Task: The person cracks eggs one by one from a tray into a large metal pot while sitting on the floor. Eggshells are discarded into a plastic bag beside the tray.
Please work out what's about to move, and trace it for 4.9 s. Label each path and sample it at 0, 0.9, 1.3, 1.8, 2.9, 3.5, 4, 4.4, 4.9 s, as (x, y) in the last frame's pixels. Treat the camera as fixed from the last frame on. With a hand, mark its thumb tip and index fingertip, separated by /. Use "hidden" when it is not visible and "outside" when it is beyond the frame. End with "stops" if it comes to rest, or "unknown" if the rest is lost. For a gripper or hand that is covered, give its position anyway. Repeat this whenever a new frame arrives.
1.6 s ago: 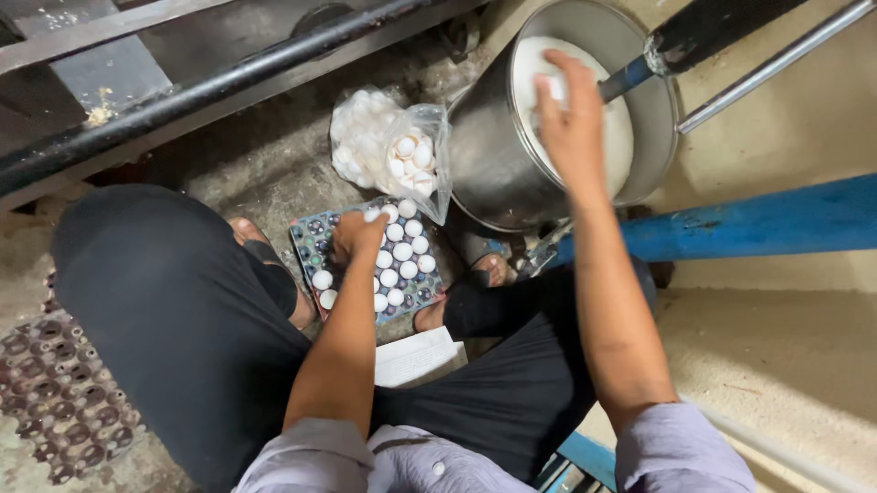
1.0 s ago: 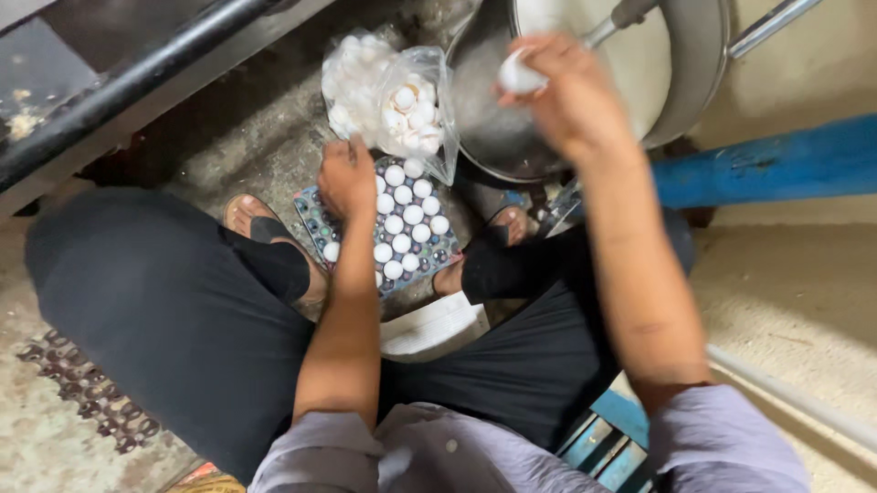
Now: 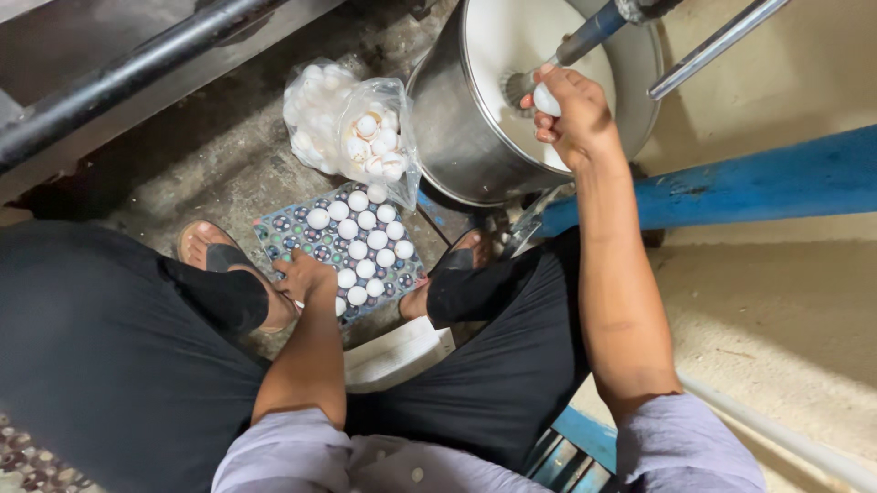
white egg: (299, 301) (291, 150) (461, 106) (552, 106) (365, 114) hidden hidden hidden hidden
white egg: (318, 218) hidden hidden (314, 224) (297, 167) (494, 110) (538, 99) (555, 93) (399, 72)
white egg: hidden hidden hidden hidden hidden hidden hidden (341, 224) (315, 175)
left hand: (320, 270)/(300, 256) (314, 152)/(296, 137) (312, 191)/(284, 186) (333, 233)/(302, 214) (317, 171)/(289, 164) (374, 265)/(346, 241) (364, 259)/(349, 245) (375, 242)/(356, 226) (325, 173)/(302, 172)
right hand: (549, 67)/(540, 81) (375, 133)/(398, 68) (464, 93)/(457, 87) (548, 77)/(543, 82) (369, 112)/(395, 74) (491, 110)/(486, 87) (540, 72)/(524, 74) (543, 92)/(543, 81) (392, 89)/(402, 56)

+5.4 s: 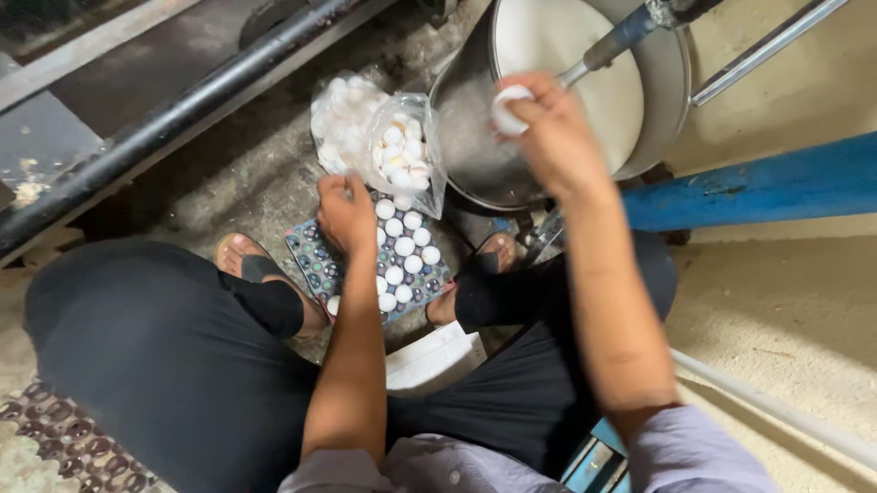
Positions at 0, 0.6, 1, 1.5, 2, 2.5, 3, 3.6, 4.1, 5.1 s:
white egg: (513, 110) (606, 110) (631, 91) (611, 90) hidden hidden hidden hidden hidden hidden
white egg: hidden (388, 239) (387, 238) (375, 238) (377, 175) (561, 77) (603, 84) (614, 85) (595, 82) hidden
white egg: hidden (368, 219) (368, 219) (368, 219) (368, 219) (368, 219) (372, 216) (381, 204) (374, 192) (617, 92)
left hand: (358, 177)/(346, 182) (402, 248)/(379, 230) (399, 254)/(378, 233) (386, 244)/(366, 232) (391, 187)/(370, 179) (380, 211)/(356, 199) (380, 222)/(371, 205) (394, 203)/(380, 196) (386, 194)/(372, 188) (416, 202)/(378, 204)
right hand: (512, 104)/(508, 91) (608, 77)/(593, 90) (618, 70)/(609, 76) (605, 68)/(605, 63) (421, 129)/(445, 96) (537, 91)/(545, 70) (591, 67)/(582, 73) (598, 75)/(602, 91) (569, 78)/(581, 81) (606, 80)/(603, 69)

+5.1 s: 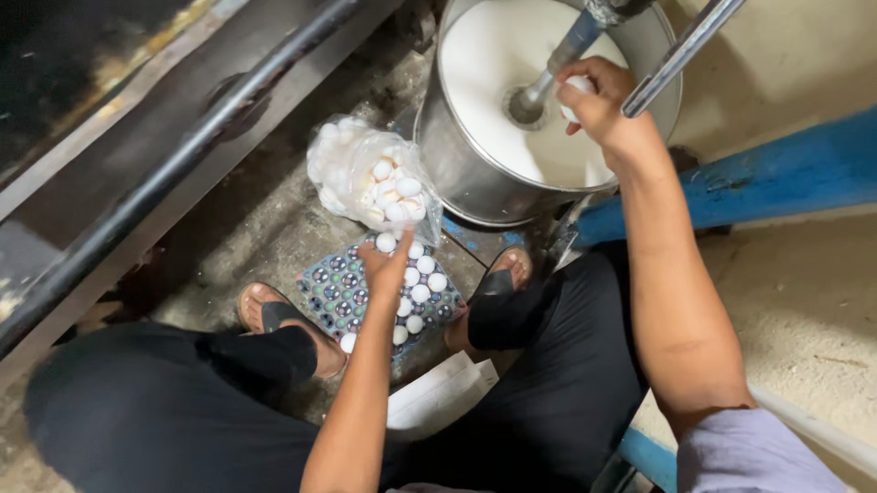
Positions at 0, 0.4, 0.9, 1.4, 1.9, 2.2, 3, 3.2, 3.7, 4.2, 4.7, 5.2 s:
clear plastic bag of eggshells: (373, 178) (353, 157) (364, 163) (364, 144) (366, 148) (364, 144) (367, 156) (365, 151) (365, 169) (360, 186) (366, 182) (384, 173)
white egg: (577, 96) (589, 96) (577, 85) (564, 84) (559, 88) (561, 92) (550, 92) (546, 92) (531, 93) (523, 110) (533, 92) (505, 124)
left hand: (405, 233)/(372, 239) (365, 206)/(358, 202) (362, 211)/(354, 211) (362, 196)/(352, 196) (362, 197)/(353, 195) (357, 197)/(348, 194) (359, 210)/(350, 215) (360, 207)/(354, 214) (370, 207)/(325, 210) (318, 160)/(305, 155) (433, 196)/(425, 174) (350, 262)/(328, 267)
right hand: (556, 89)/(554, 78) (564, 97)/(567, 86) (557, 90)/(558, 84) (540, 101)/(544, 91) (538, 101)/(544, 94) (539, 108)/(542, 98) (531, 105)/(535, 93) (523, 106)/(527, 90) (505, 108)/(511, 93) (498, 110)/(503, 101) (502, 95)/(504, 88) (493, 117)/(488, 117)

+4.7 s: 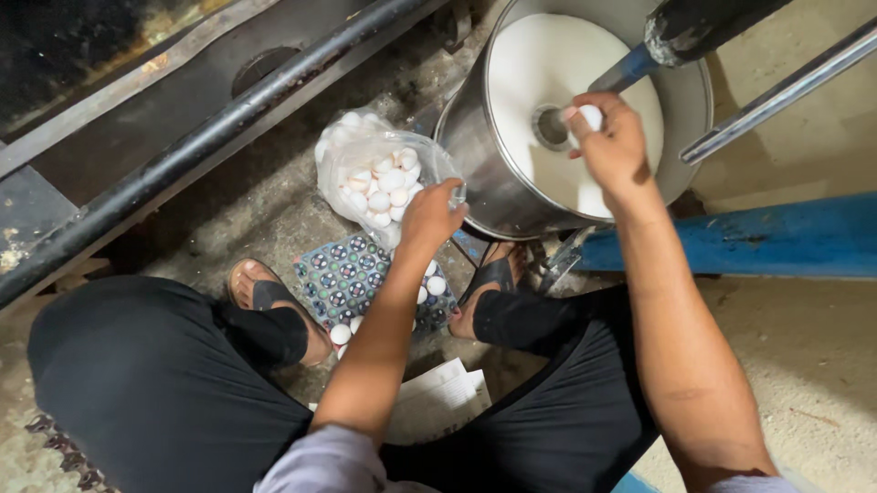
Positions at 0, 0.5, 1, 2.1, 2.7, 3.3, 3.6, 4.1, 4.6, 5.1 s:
clear plastic bag of eggshells: (385, 175) (402, 169) stops
white egg: (586, 120) (550, 152) (591, 133) hidden hidden hidden hidden hidden hidden hidden
white egg: hidden hidden hidden (347, 213) (360, 210) (521, 227) (509, 229) (488, 232) (408, 246) (419, 246)
white egg: (436, 285) (436, 285) (436, 285) (436, 285) (439, 271) (587, 149) (596, 150) (614, 136) (578, 151) (547, 171)
left hand: (457, 205)/(453, 181) (357, 255)/(333, 256) (385, 308)/(370, 296) (333, 204)/(346, 202) (351, 191)/(361, 191) (527, 227)/(521, 221) (540, 224)/(530, 224) (502, 233)/(496, 223) (426, 239)/(421, 231) (437, 241)/(432, 233)
right hand: (557, 119)/(560, 111) (543, 139)/(538, 138) (585, 96)/(580, 111) (487, 214)/(488, 226) (437, 253)/(434, 248) (562, 140)/(556, 126) (559, 146)/(555, 133) (584, 118)/(578, 110) (565, 116)/(556, 117) (554, 130)/(546, 131)

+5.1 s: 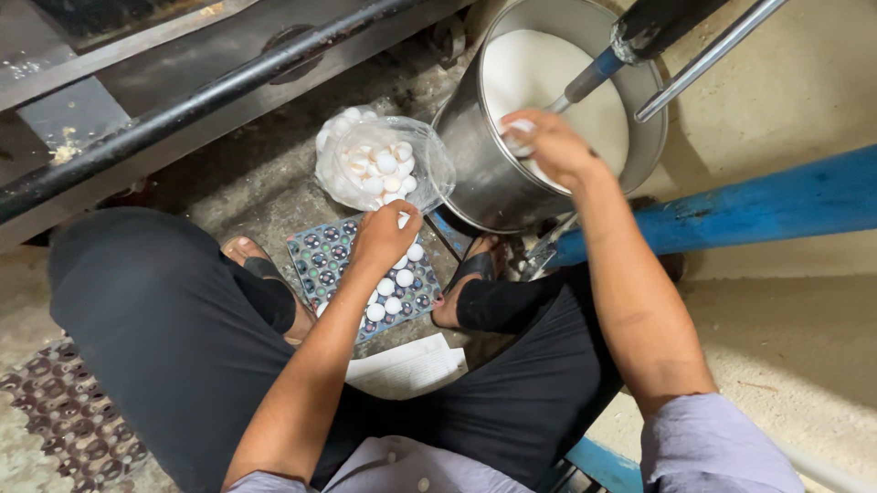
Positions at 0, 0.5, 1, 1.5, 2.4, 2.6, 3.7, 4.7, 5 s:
white egg: (403, 219) (406, 214) (404, 216) (401, 214) (341, 177) (345, 174) (494, 152) (561, 116) (603, 79)
white egg: (519, 134) (556, 110) (569, 112) (562, 113) hidden hidden hidden hidden hidden
left hand: (420, 214)/(415, 209) (420, 211)/(414, 207) (418, 212)/(412, 209) (414, 210)/(409, 207) (350, 160)/(348, 162) (354, 160)/(351, 160) (419, 250)/(402, 247) (385, 289)/(383, 270) (385, 290)/(378, 269)
right hand: (525, 114)/(518, 116) (556, 85)/(543, 95) (566, 74)/(554, 83) (567, 78)/(548, 89) (474, 100)/(466, 145) (461, 143)/(458, 148) (494, 137)/(482, 126) (544, 101)/(545, 105) (583, 67)/(585, 54)

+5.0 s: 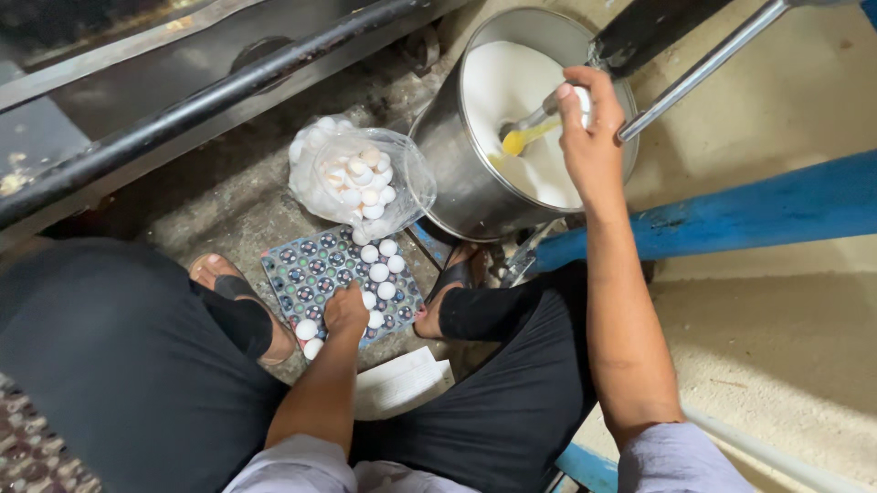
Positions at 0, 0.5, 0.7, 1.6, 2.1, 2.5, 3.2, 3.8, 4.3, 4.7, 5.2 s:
white egg: (578, 105) (553, 108) (398, 157) hidden hidden hidden hidden hidden hidden hidden hidden
white egg: hidden (373, 253) (369, 224) (441, 197) (527, 128) (536, 133) (533, 112) hidden hidden hidden hidden
white egg: (306, 329) (306, 329) (306, 329) (306, 329) (306, 329) (306, 329) (306, 329) (341, 210) (521, 136) (519, 130) (546, 141)
white egg: (314, 349) (314, 349) (314, 349) (314, 349) (314, 349) (314, 349) (314, 349) (314, 349) (314, 349) (336, 316) (362, 275)
left hand: (361, 307)/(353, 285) (388, 272)/(373, 257) (380, 235)/(360, 202) (365, 240)/(349, 238) (381, 310)/(364, 284) (377, 306)/(363, 283) (375, 309)/(362, 279) (355, 209)/(322, 185) (346, 302)/(308, 286) (332, 313)/(314, 298) (364, 257)/(350, 265)
right hand: (558, 94)/(560, 80) (521, 99)/(522, 87) (409, 156)/(415, 131) (453, 186)/(431, 180) (512, 144)/(508, 118) (524, 118)/(520, 116) (520, 96)/(529, 69) (393, 182)/(380, 191) (505, 137)/(513, 118) (495, 139)/(495, 125) (536, 110)/(533, 118)

